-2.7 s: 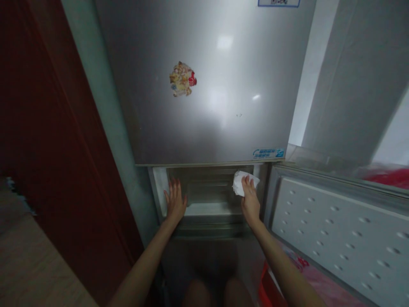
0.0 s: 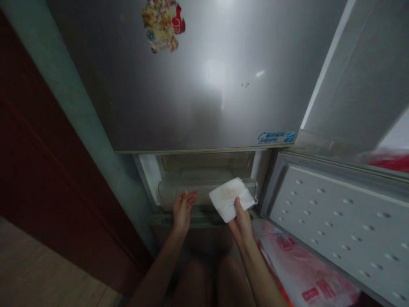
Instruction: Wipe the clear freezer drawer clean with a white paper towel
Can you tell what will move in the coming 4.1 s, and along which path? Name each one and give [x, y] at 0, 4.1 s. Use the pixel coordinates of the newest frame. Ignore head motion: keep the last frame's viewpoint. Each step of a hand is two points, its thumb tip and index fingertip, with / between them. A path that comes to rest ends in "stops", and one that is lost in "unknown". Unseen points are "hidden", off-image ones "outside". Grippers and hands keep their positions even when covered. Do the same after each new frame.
white paper towel: [231, 199] [175, 218]
clear plastic freezer drawer: [206, 194] [210, 237]
left hand: [187, 190]/[190, 195] [184, 275]/[197, 287]
right hand: [237, 196]/[235, 190] [178, 213]/[171, 219]

